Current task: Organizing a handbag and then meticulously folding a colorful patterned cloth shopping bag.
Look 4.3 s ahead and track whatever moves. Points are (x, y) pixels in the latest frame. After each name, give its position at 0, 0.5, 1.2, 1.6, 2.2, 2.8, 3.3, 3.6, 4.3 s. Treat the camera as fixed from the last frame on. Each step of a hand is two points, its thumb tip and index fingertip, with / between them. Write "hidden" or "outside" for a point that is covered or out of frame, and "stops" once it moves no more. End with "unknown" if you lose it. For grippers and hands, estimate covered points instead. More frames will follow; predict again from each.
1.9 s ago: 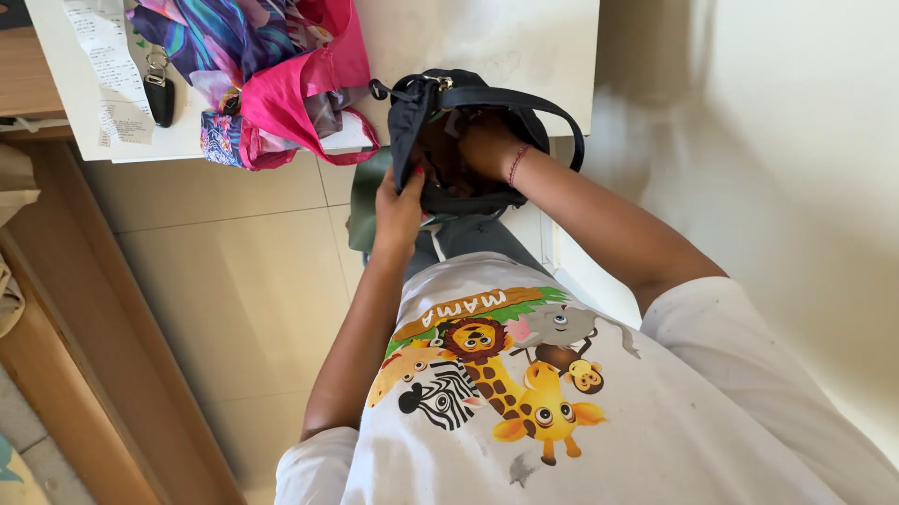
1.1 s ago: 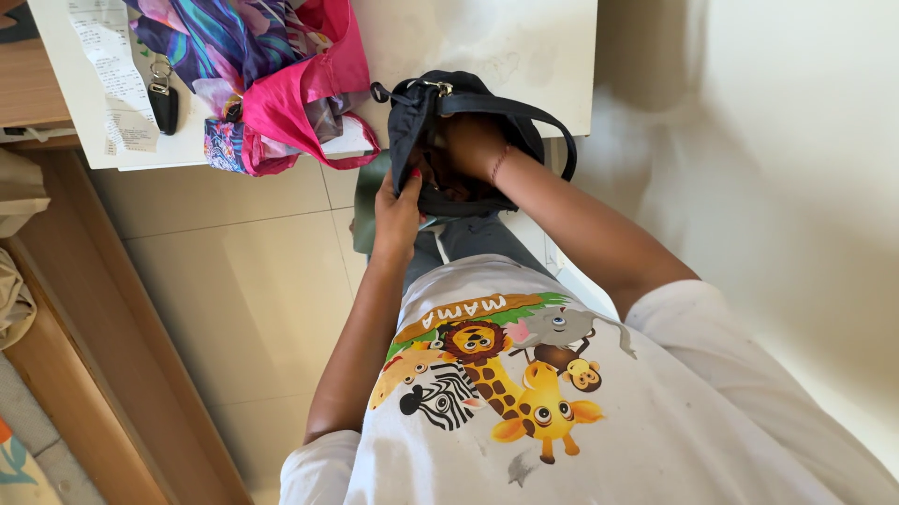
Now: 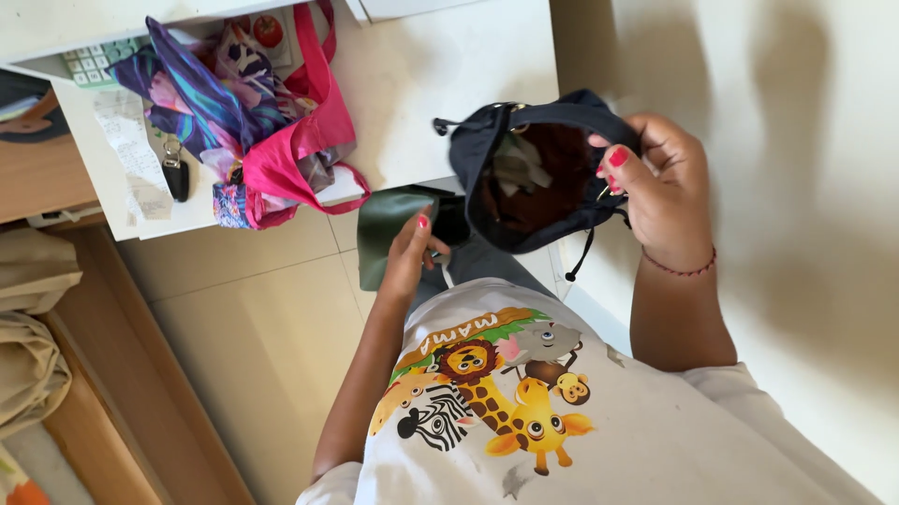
black drawstring handbag: (537, 171) (580, 152) (517, 162) (505, 168) (486, 161) (580, 158) (611, 214) (605, 197) (646, 179)
left hand: (422, 217)/(429, 208) (483, 248)/(477, 219) (490, 229)/(486, 239) (458, 223)/(457, 257) (404, 178)/(430, 190) (544, 190)/(560, 193) (605, 266)/(600, 263) (586, 238)/(564, 243) (603, 224)/(609, 202)
right hand: (611, 150)/(602, 143) (589, 194)/(571, 161) (584, 125)/(601, 99) (584, 96)/(595, 93) (617, 214)/(616, 236) outside (731, 96)/(743, 7) (586, 226)/(604, 154) (704, 164)/(708, 131)

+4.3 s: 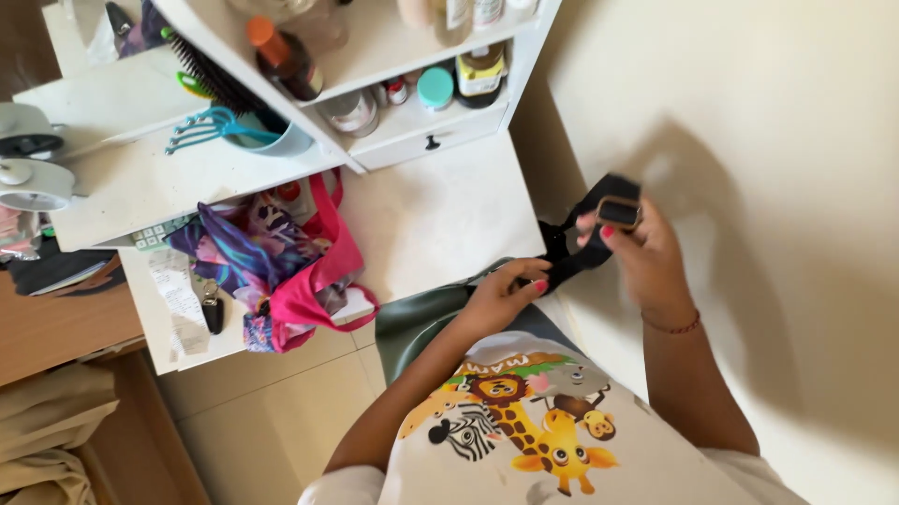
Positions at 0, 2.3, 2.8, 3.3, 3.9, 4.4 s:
black drawstring handbag: (565, 245) hidden hidden hidden (527, 111) (527, 111)
green leather tote bag: (417, 325) (417, 325) (417, 325) (417, 325) (417, 325) (375, 292)
left hand: (541, 287)/(545, 266) (523, 256)/(523, 239) (519, 258)/(520, 241) (515, 257)/(516, 236) (438, 299)/(434, 279) (384, 405)/(380, 313)

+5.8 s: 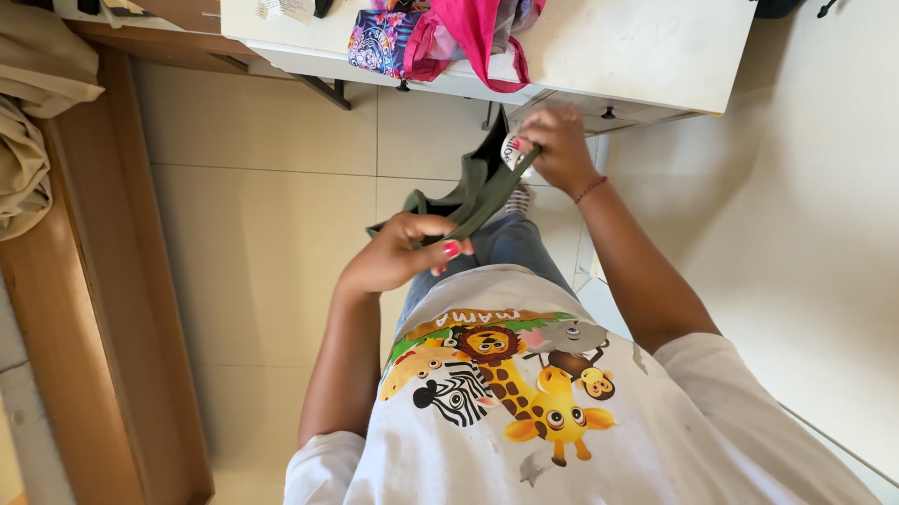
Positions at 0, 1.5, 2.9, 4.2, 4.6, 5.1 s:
green leather tote bag: (457, 199) (319, 170) (232, 143) (240, 151) (261, 157) (274, 158)
floral cloth shopping bag with pink handles: (442, 35) outside outside stops
white paper receipt: (285, 8) (285, 8) (259, 39) hidden hidden (249, 67)
left hand: (455, 249)/(465, 246) (345, 203)/(352, 204) (295, 147)/(297, 134) (235, 105)/(308, 129) (310, 141)/(331, 173) (324, 158)/(335, 177)
right hand: (517, 143)/(517, 145) (486, 51)/(493, 12) (327, 68)/(317, 59) (271, 81)/(291, 110) (284, 81)/(270, 85) (304, 109)/(296, 120)

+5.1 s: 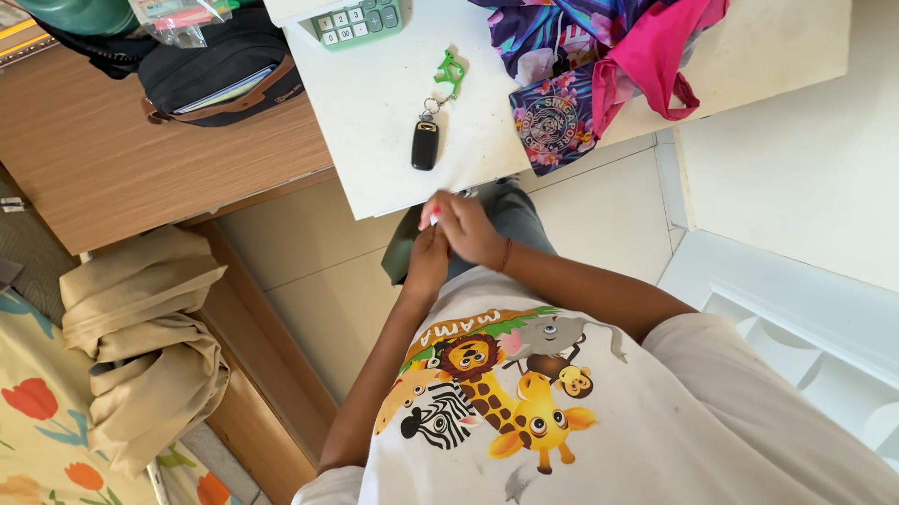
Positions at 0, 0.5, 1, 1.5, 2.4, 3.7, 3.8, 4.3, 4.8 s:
green leather tote bag: (406, 245) (413, 241) (413, 241) (421, 235) (439, 235) (176, 318) (153, 294) (136, 148) (176, 138)
floral cloth shopping bag with pink handles: (601, 70) (601, 70) (601, 70) (601, 70) (561, 93) (552, 104) stops
black car key with green keychain: (428, 132) (421, 134) (385, 147) (418, 141) stops
left hand: (444, 225)/(457, 236) (450, 230)/(461, 225) (447, 230)/(457, 224) (444, 232)/(454, 225) (460, 254)/(440, 246) (33, 402)/outside outside (63, 159)/outside (333, 196)/(301, 192)
right hand: (436, 204)/(428, 214) (436, 120)/(423, 102) (400, 138)/(404, 139) (533, 81)/(568, 21) (536, 123)/(556, 64) (365, 302)/(319, 242) (334, 244)/(310, 209) (291, 64)/(275, 59) (335, 133)/(320, 64)

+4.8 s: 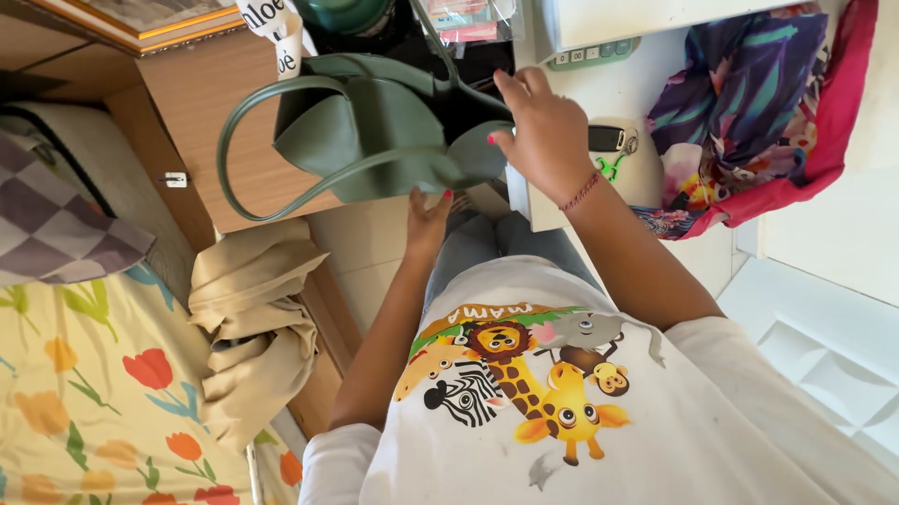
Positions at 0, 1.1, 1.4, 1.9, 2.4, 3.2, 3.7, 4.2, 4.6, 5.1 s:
green leather tote bag: (386, 133) (590, 101) stops
floral cloth shopping bag with pink handles: (744, 119) (820, 92) (832, 96) (821, 112) (896, 110) outside outside (828, 112) (842, 96) (794, 97)
white paper receipt: hidden hidden hidden (891, 138) outside hidden hidden hidden hidden (827, 214)
left hand: (449, 194)/(413, 188) (673, 174)/(647, 155) (720, 66)/(659, 23) (680, 87)/(663, 39) (687, 76)/(695, 61) outside (636, 193)/(637, 194) (622, 128)/(618, 139) (679, 56)/(669, 39) (769, 142)/(768, 82)
right hand: (495, 137)/(503, 74) (836, 133)/(839, 119) (847, 178)/(844, 157) outside/(878, 95) outside outside outside outside outside (857, 174)/(846, 176)

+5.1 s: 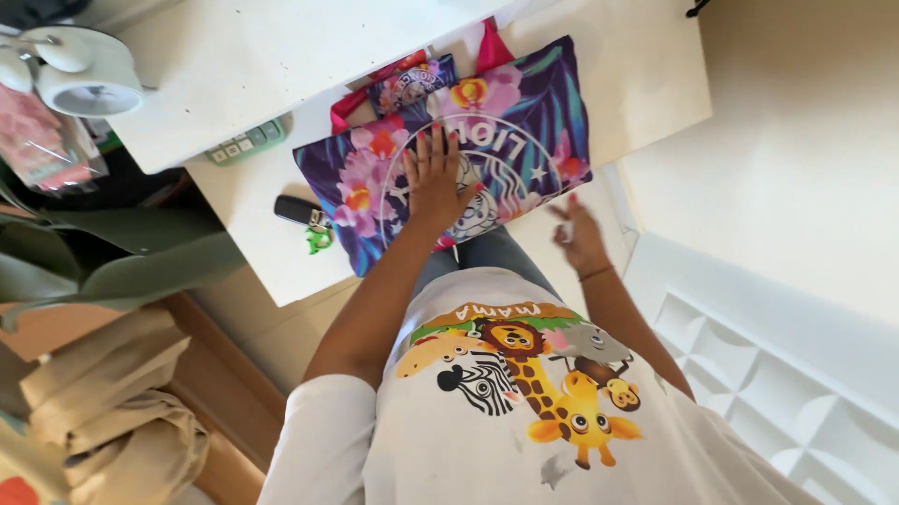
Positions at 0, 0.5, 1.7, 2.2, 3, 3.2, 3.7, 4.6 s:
floral cloth shopping bag with pink handles: (447, 157) (443, 167) (424, 208) (426, 200) (441, 203) (439, 206) (437, 206) (433, 191)
white paper receipt: (563, 234) hidden hidden hidden (521, 173) (476, 233) hidden hidden
left hand: (479, 186)/(452, 134) (485, 174)/(464, 132) (409, 263)/(403, 258) (467, 255)/(434, 220) (415, 220)/(408, 226) (420, 219)/(412, 225) (436, 226)/(423, 193) (408, 210)/(416, 194)
right hand: (571, 195)/(571, 195) (522, 225)/(522, 220) (492, 221)/(493, 213) (489, 205)/(500, 194) (501, 171)/(507, 167) (479, 222)/(464, 201) (483, 205)/(464, 200) (460, 235)/(441, 216)

